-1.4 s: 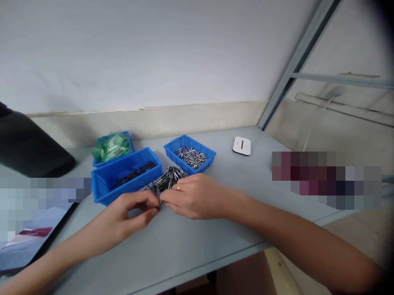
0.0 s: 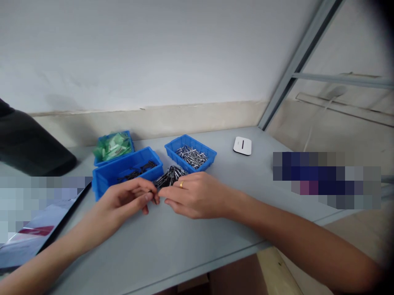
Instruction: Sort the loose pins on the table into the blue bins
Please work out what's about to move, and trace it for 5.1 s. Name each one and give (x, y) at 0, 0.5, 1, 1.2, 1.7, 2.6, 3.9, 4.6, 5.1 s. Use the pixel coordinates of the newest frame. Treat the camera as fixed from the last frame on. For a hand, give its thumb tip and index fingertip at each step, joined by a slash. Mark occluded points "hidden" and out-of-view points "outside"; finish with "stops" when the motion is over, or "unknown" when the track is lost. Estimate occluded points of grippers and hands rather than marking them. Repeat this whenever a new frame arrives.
small metal pin with black sleeve: (155, 195) (163, 209) hidden hidden hidden hidden hidden hidden hidden
left hand: (151, 195)/(155, 196) (159, 208)/(165, 187) (162, 207)/(165, 213) (162, 206)/(164, 214) (154, 206)/(157, 210) (161, 208)/(165, 205) (154, 211)/(164, 207) (151, 214)/(163, 214) (149, 216)/(161, 219)
right hand: (169, 200)/(165, 198) (170, 206)/(167, 207) (163, 201)/(172, 201) (162, 203)/(174, 204) (166, 201)/(158, 194) (173, 199)/(174, 199) (173, 202)/(176, 201) (171, 201)/(170, 196) (168, 205)/(173, 201)

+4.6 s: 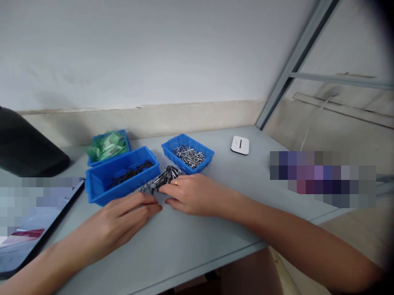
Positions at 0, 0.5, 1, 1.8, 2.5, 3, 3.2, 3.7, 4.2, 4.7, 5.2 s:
small metal pin with black sleeve: hidden (160, 206) (156, 203) (158, 202) (157, 203) (150, 195) (151, 196) hidden hidden hidden hidden
left hand: (146, 216)/(159, 215) (144, 218)/(157, 221) (147, 211)/(156, 192) unknown
right hand: (167, 202)/(166, 197) (164, 206)/(169, 202) (160, 208)/(167, 206) (159, 208)/(168, 205) (164, 202)/(168, 204) (159, 207)/(169, 203) (160, 203)/(165, 200) (164, 202)/(158, 202) (157, 200)/(162, 201) (151, 219)/(154, 209) (151, 224)/(157, 214)

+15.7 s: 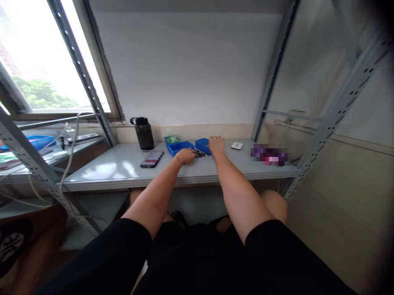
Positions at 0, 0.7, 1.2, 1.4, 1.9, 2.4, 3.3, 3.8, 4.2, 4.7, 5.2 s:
left hand: (198, 156)/(197, 152) (188, 132)/(185, 132) (182, 140)/(179, 142) (179, 145)/(177, 146) (181, 152)/(177, 151) (188, 159)/(185, 155) (187, 157)/(184, 154) (192, 161)/(190, 158) (193, 163)/(192, 159) stops
right hand: (204, 142)/(207, 139) (202, 136)/(206, 135) (206, 143)/(210, 144) (208, 146)/(211, 148) (210, 148)/(213, 149) (200, 158)/(204, 157) (198, 160)/(200, 158) (197, 161)/(199, 158) (196, 163)/(198, 159) unknown

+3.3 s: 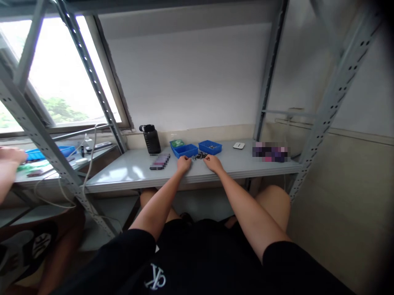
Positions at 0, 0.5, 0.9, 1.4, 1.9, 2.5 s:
left hand: (191, 158)/(188, 157) (196, 162)/(195, 160) (198, 163)/(197, 161) stops

